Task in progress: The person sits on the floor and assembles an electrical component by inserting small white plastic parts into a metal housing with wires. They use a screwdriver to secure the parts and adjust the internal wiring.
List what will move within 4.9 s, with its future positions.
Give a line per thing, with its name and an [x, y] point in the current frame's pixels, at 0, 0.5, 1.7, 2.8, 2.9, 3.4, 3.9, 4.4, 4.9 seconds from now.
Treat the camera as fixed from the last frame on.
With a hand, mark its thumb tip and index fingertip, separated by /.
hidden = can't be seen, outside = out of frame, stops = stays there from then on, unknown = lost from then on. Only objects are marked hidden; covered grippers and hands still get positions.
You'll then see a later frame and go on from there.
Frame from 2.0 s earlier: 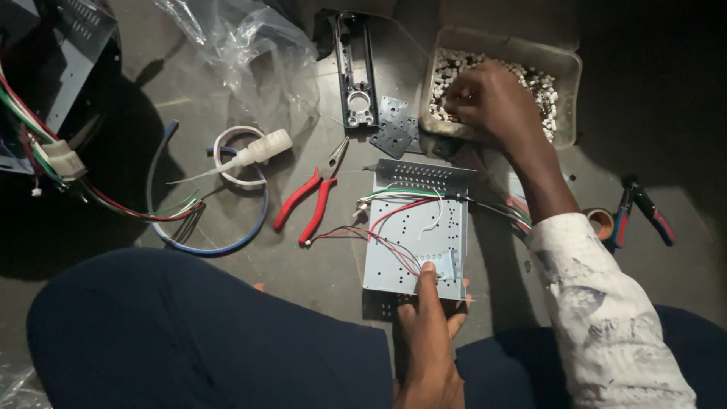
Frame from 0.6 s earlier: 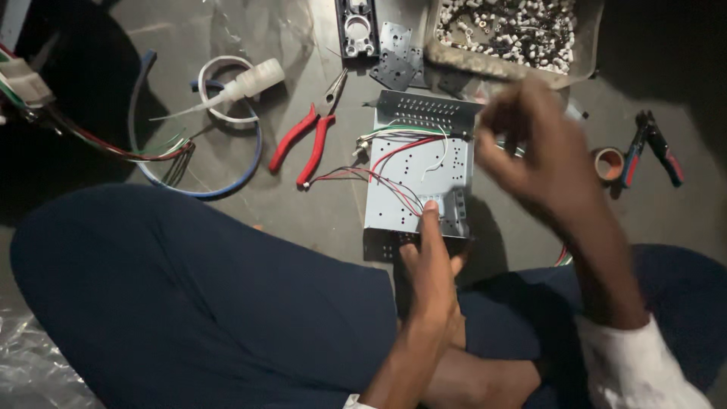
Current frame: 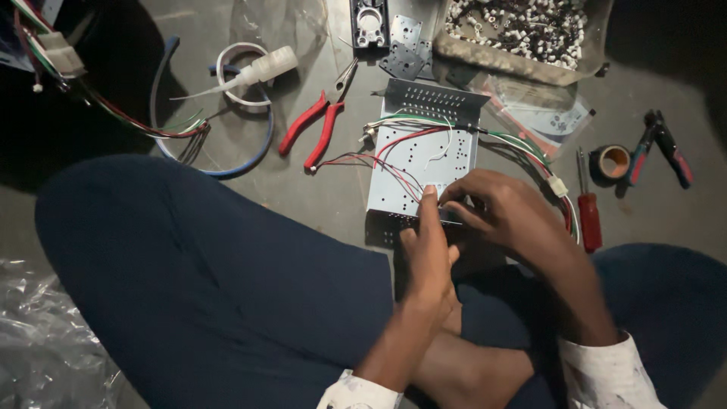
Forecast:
right hand: [451, 211]/[450, 193] [454, 212]/[448, 193] [454, 214]/[446, 192] [452, 215]/[449, 194] [453, 215]/[449, 194] [463, 221]/[447, 191] [462, 220]/[444, 190] [480, 218]/[455, 197] [484, 213]/[455, 195]

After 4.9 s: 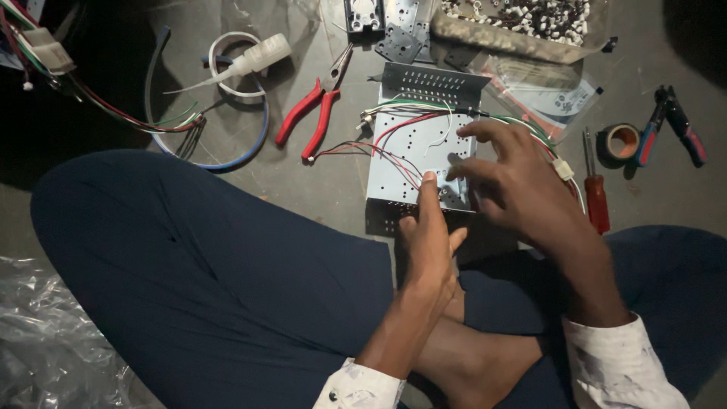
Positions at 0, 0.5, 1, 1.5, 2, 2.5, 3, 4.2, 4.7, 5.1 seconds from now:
left hand: [428, 176]/[426, 196] [427, 178]/[425, 196] [428, 178]/[433, 192] [428, 176]/[429, 192] [426, 176]/[439, 189] [425, 177]/[441, 191] [425, 177]/[442, 189] [425, 176]/[437, 189] stops
right hand: [485, 199]/[455, 181] [475, 200]/[452, 175] [470, 200]/[450, 174] [477, 200]/[458, 183] [475, 203]/[458, 190] [469, 206]/[458, 191] stops

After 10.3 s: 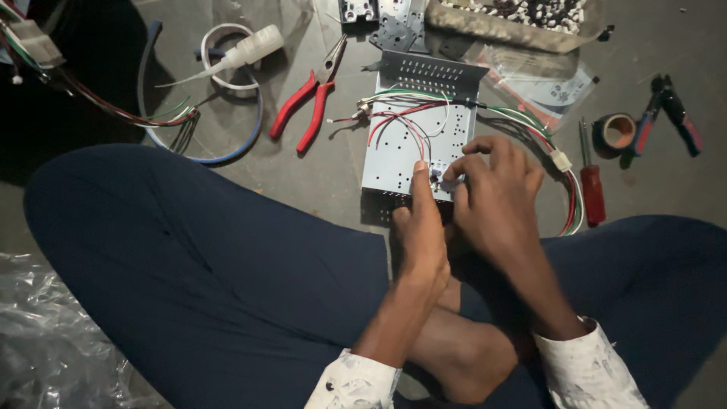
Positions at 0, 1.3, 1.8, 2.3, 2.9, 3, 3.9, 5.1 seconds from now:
grey metal housing with wires: [420, 131] [425, 136] [436, 136] [440, 176] [451, 191] [451, 192] [455, 182] [455, 175]
small white circuit board: [440, 175] [457, 168] [472, 161] [490, 174] [494, 181] [494, 180] [508, 177] hidden
left hand: [417, 168]/[436, 180] [440, 175]/[468, 202] [415, 197]/[410, 184] [488, 195]/[508, 161] [498, 196]/[515, 174] [498, 193]/[511, 171] [507, 177]/[510, 160] [500, 166]/[515, 151]
right hand: [461, 190]/[450, 183] [495, 174]/[462, 175] [516, 164]/[486, 166] [528, 179]/[514, 194] [539, 174]/[531, 198] [543, 169]/[529, 191] [547, 152]/[524, 175] [553, 141]/[526, 177]

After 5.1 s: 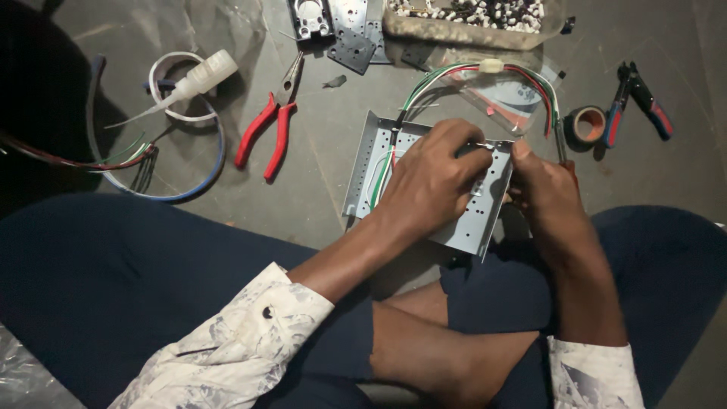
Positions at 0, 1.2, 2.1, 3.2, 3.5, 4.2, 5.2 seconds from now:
grey metal housing with wires: [429, 187] [433, 186] [415, 183] [355, 175] stops
red-handled screwdriver: [566, 166] [566, 166] [562, 168] [471, 163] [473, 160] [466, 158] [467, 161]
left hand: [473, 176]/[486, 161] [484, 175]/[492, 154] [459, 163]/[462, 143] [376, 147]/[380, 102] [379, 150]/[379, 105] stops
right hand: [523, 145]/[501, 181] [528, 142]/[496, 166] [557, 181]/[571, 172] [488, 185]/[489, 156] [489, 182]/[495, 152] [485, 180]/[492, 149] [489, 179]/[496, 155]

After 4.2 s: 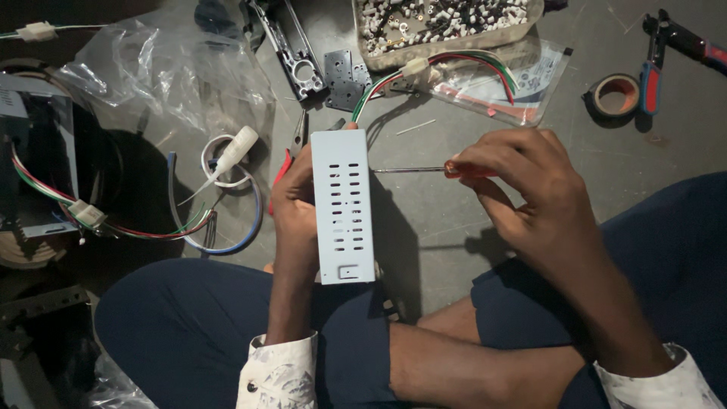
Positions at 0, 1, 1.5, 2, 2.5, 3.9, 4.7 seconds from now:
grey metal housing with wires: [344, 206] [341, 206] [345, 206] [345, 206] [343, 204] [414, 191] [419, 188]
red-handled screwdriver: [448, 169] [448, 172] [448, 174] [446, 181] [445, 175] [508, 150] [499, 148]
left hand: [364, 187]/[349, 140] [361, 185]/[348, 140] [364, 187]/[350, 138] [362, 189]/[348, 142] [358, 186]/[349, 147] [438, 178]/[426, 138] [419, 149]/[427, 134]
right hand: [472, 187]/[463, 157] [476, 186]/[467, 162] [474, 191]/[466, 166] [466, 184]/[455, 177] [453, 189]/[448, 178] [485, 156]/[492, 159] [480, 151]/[484, 161]

